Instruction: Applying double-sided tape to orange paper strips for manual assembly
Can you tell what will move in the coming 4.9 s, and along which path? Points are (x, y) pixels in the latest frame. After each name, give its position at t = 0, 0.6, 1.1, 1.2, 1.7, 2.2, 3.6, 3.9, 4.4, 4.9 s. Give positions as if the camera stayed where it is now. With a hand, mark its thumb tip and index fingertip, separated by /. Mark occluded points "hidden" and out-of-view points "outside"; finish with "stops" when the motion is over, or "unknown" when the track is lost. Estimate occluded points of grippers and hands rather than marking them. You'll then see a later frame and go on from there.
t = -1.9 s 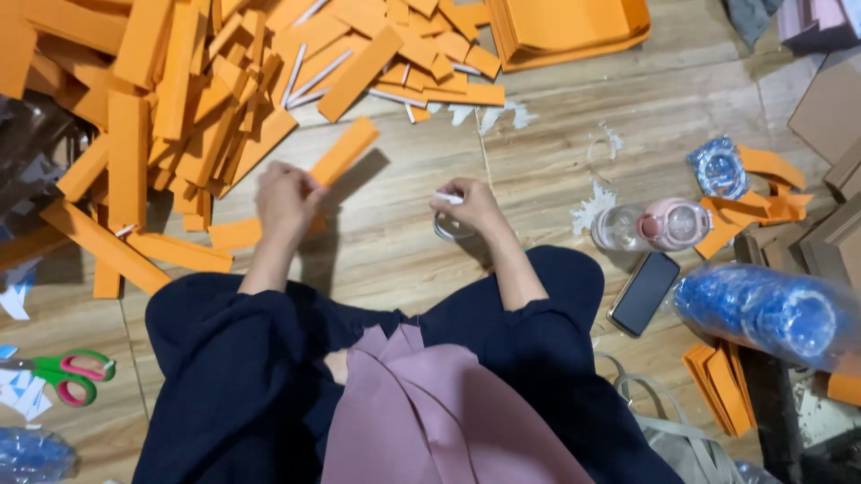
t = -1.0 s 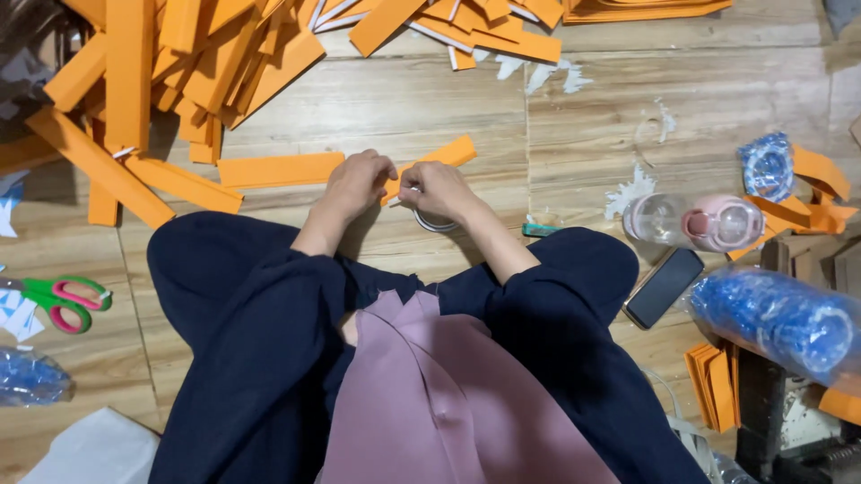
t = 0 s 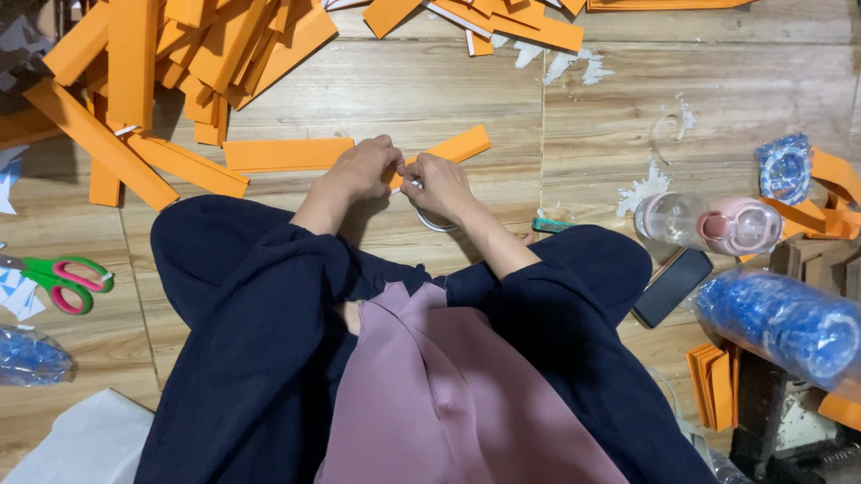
white double-sided tape roll: (435, 211) (456, 197) (487, 175) (492, 173) (512, 173) (514, 177) (510, 176) (522, 172) (498, 190) (550, 169)
left hand: (388, 190)/(398, 177) (387, 183)/(403, 160) (383, 181)/(404, 157) (382, 177)/(402, 157) (383, 190)/(402, 156) (384, 191)/(401, 157) (381, 192)/(400, 158) (380, 187)/(398, 158) (487, 208)/(480, 155) (482, 208)/(482, 158)
right hand: (403, 188)/(411, 187) (406, 183)/(415, 187) (459, 164)/(466, 160) (465, 161)/(470, 158) (484, 151)/(488, 148) (490, 148)/(492, 144) (493, 140)/(495, 143) (492, 139)/(491, 144) (488, 149)/(488, 152) (519, 132)/(520, 120)

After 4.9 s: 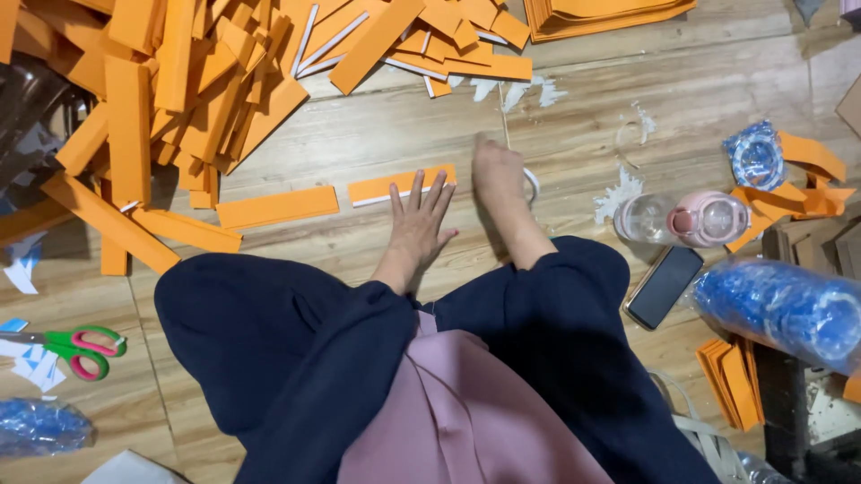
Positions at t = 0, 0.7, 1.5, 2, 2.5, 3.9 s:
white double-sided tape roll: (519, 187) (465, 250) (463, 211) (444, 223) (460, 219) (467, 224)
folded orange paper strip: (402, 184) (388, 4) (342, 35) stops
folded orange paper strip: (277, 207) (277, 207) (379, 160) (362, 182) (388, 200) (335, 180)
left hand: (459, 231)/(452, 185) (377, 41)/outside (367, 173)/(370, 171) (344, 200)/(340, 187) (375, 213)/(365, 210) (293, 193)/(297, 190)
right hand: (484, 156)/(484, 146) (431, 206)/(440, 195) (449, 191)/(446, 180) (423, 196)/(418, 179) (414, 208)/(416, 203) (419, 209)/(418, 199)

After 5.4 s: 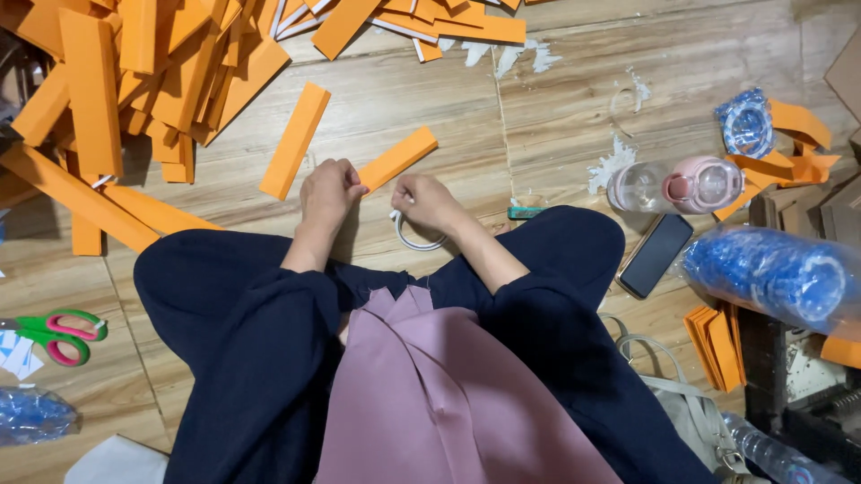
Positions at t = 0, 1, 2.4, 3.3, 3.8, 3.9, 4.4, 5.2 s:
white double-sided tape roll: (420, 227) (471, 200) (468, 205) (400, 223) (397, 233) stops
folded orange paper strip: (390, 163) (391, 177) (379, 178) (403, 171) (403, 176) (403, 174) (403, 164) (404, 163)
left hand: (363, 189)/(355, 186) (359, 190)/(364, 179) (429, 240)/(411, 192) (358, 191)/(354, 181) (354, 189)/(356, 185) (357, 191)/(356, 188) stops
right hand: (390, 204)/(399, 202) (466, 164)/(467, 153) (453, 176)/(434, 178) (404, 209)/(394, 204) (375, 212)/(376, 208) (372, 211)/(374, 204) (373, 203)/(376, 198) (370, 202)/(374, 200)

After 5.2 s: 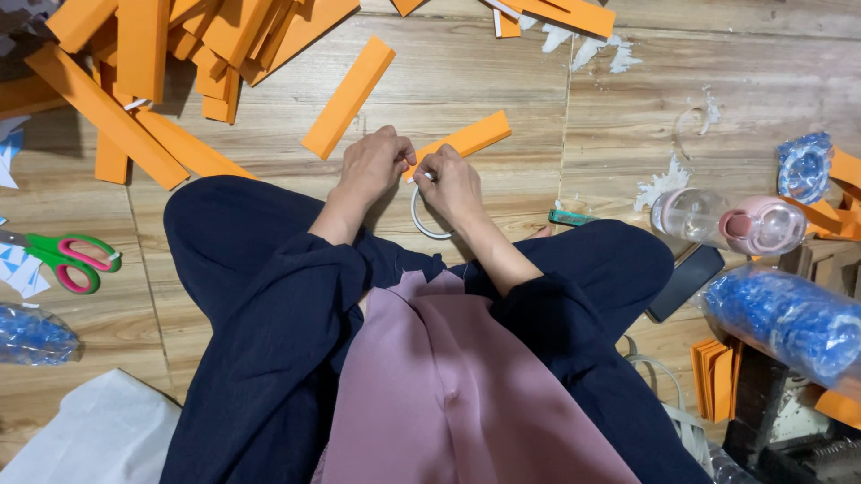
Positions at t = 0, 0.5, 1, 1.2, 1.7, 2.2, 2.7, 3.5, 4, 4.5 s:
white double-sided tape roll: (435, 211) (435, 212) (465, 187) (487, 181) (537, 168) (542, 166) (539, 169) stops
left hand: (405, 166)/(406, 165) (407, 178)/(408, 166) (399, 161)/(413, 145) (400, 157)/(414, 145) (398, 160)/(413, 145) (398, 158)/(411, 146) stops
right hand: (417, 179)/(421, 178) (415, 180)/(422, 179) (429, 175)/(430, 160) (462, 157)/(473, 151) (503, 144)/(509, 143) (511, 143)/(516, 133) (512, 138)/(516, 131) stops

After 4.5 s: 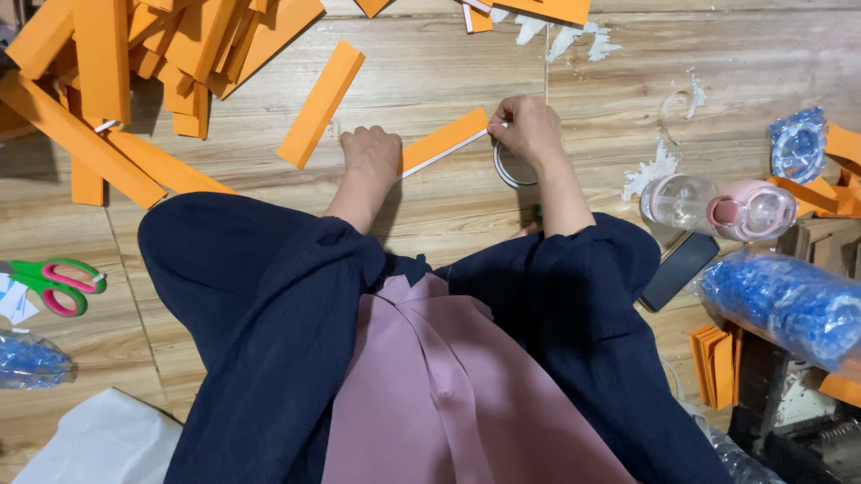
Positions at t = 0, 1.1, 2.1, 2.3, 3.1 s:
white double-sided tape roll: (517, 163) (483, 183) (505, 171) (496, 170) (447, 204)
folded orange paper strip: (321, 105) (321, 105) (323, 102) (324, 102) (440, 158)
folded orange paper strip: (440, 144) (398, 146) hidden hidden hidden
left hand: (378, 159)/(387, 151) (466, 204)/(458, 147) outside (332, 126)/(318, 127) (398, 177)/(403, 165)
right hand: (491, 129)/(496, 126) (463, 148)/(467, 147) (501, 133)/(513, 105) (479, 144)/(482, 129) (415, 179)/(421, 179)

